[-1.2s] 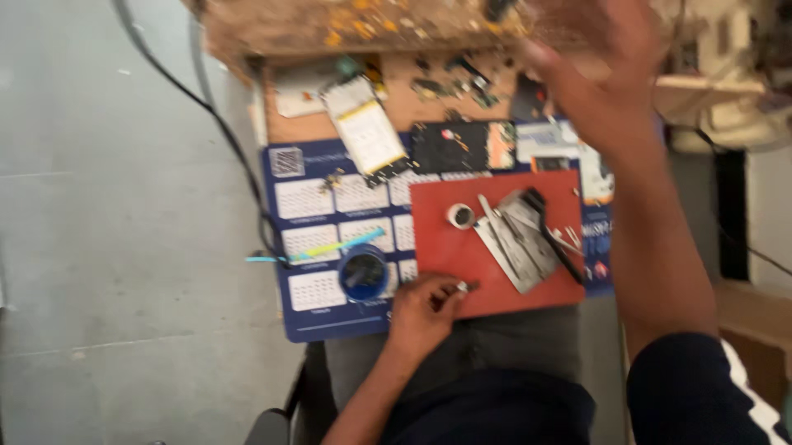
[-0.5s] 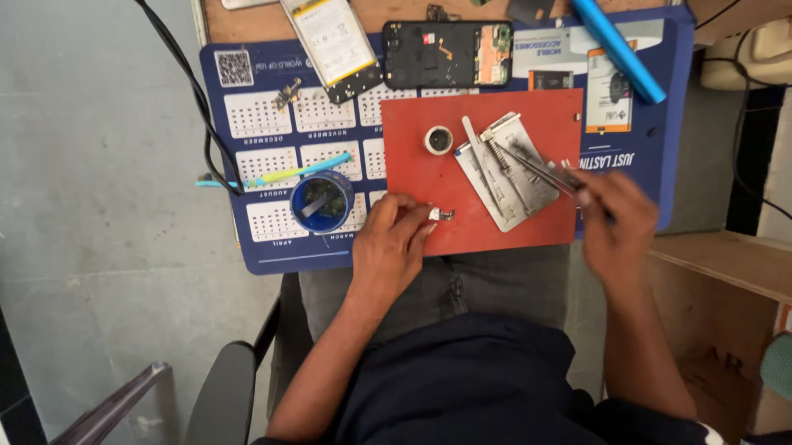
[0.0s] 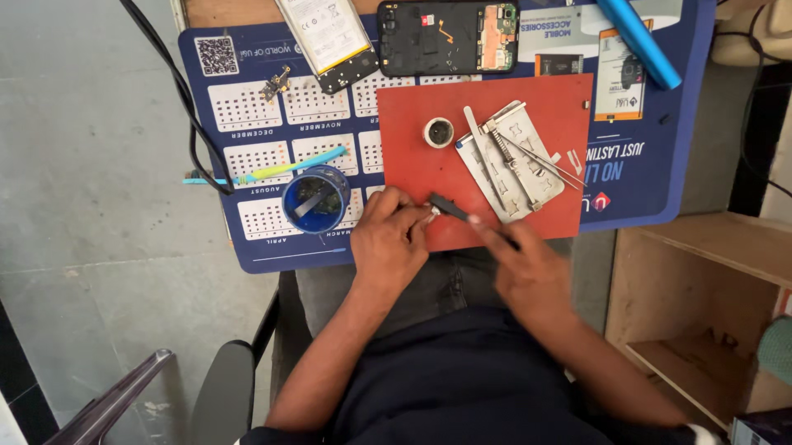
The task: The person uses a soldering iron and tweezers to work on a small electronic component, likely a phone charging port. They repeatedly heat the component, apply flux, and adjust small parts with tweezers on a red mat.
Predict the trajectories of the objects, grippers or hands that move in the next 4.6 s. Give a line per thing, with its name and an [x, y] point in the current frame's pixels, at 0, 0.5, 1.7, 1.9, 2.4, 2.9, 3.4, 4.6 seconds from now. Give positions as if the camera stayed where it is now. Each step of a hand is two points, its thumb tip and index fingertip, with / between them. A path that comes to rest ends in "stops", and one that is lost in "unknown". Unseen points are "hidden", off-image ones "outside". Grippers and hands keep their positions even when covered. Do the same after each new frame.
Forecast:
small charging port circuit board: [434, 211] [441, 208] [466, 225] [471, 236] [496, 281] [500, 296] [500, 299] [489, 287]
black cleaning brush: [476, 222] [504, 218] [574, 147] stops
left hand: [426, 218]/[429, 214] [432, 217]/[427, 216] [464, 237]/[461, 233] [473, 245]/[468, 235] [484, 298]/[471, 277] [488, 312]/[475, 287] [485, 312]/[474, 294] [464, 286]/[458, 284]
right hand: [508, 249]/[479, 217] [534, 244]/[498, 218] [468, 255]/[490, 221] [483, 240]/[494, 222] [506, 279]/[519, 263] [511, 297]/[522, 272] [507, 301]/[521, 278] [512, 276]/[501, 262]

